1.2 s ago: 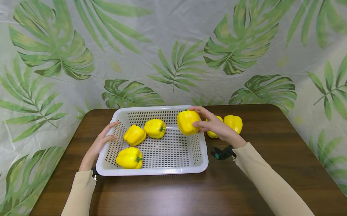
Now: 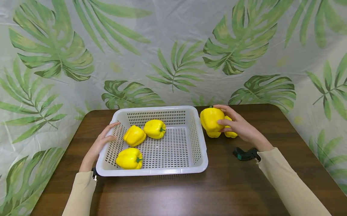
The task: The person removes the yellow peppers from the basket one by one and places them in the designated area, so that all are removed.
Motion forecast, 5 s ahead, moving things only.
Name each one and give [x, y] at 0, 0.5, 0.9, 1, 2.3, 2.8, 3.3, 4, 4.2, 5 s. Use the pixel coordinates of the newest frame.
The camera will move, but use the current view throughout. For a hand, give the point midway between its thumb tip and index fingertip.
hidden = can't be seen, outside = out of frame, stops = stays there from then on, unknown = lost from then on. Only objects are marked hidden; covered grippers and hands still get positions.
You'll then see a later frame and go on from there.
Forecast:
yellow bell pepper: [213, 119] [220, 120] [228, 119] [231, 119] [255, 121] [254, 126] [251, 128] stops
right hand: [217, 114] [225, 114] [233, 113] [236, 113] [260, 116] [258, 120] [254, 121] [255, 120] [258, 118] [246, 114]

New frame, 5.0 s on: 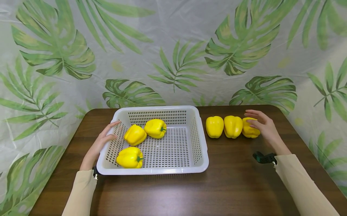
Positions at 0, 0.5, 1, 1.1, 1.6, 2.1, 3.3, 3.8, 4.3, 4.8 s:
right hand: [247, 115] [226, 115] [209, 114] [207, 114] [192, 112] [176, 116] [160, 128] [158, 129] [158, 128] [162, 126]

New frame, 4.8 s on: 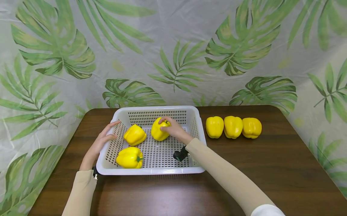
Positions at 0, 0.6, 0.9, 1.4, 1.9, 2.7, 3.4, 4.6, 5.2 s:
yellow bell pepper: [160, 129] [160, 130] [158, 128] [161, 126] [166, 125] [179, 124] [190, 124] [213, 127] [219, 135]
right hand: [162, 126] [162, 123] [161, 121] [163, 119] [169, 117] [182, 116] [193, 116] [217, 118] [223, 126]

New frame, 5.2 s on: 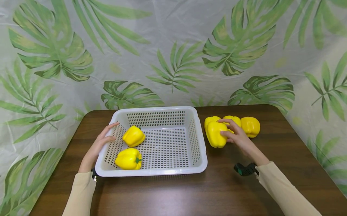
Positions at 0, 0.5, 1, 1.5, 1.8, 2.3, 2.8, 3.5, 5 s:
yellow bell pepper: [217, 134] [218, 139] [220, 146] [220, 148] stops
right hand: [221, 126] [222, 131] [224, 137] [224, 139] [225, 139] [226, 138] [227, 133] [215, 125] [169, 124]

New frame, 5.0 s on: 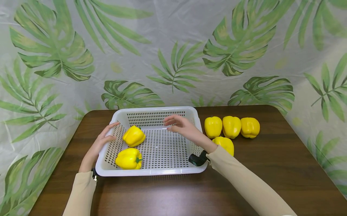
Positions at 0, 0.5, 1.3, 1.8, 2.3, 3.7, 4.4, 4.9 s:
yellow bell pepper: [134, 136] [134, 136] [134, 136] [134, 136] [134, 136] [138, 137] [148, 137] [149, 135]
right hand: [169, 124] [158, 128] [147, 133] [142, 135] [139, 136] [140, 134] [148, 133] [149, 131]

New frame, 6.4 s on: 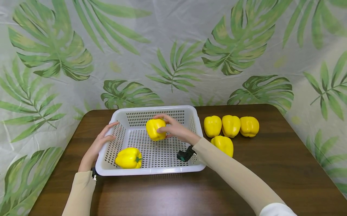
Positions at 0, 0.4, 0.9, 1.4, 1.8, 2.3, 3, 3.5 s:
yellow bell pepper: [156, 130] [158, 129] [163, 128] [169, 127] [175, 126] [181, 126] [191, 124] [198, 124]
right hand: [158, 124] [161, 123] [166, 122] [172, 120] [177, 120] [184, 119] [195, 117] [202, 117]

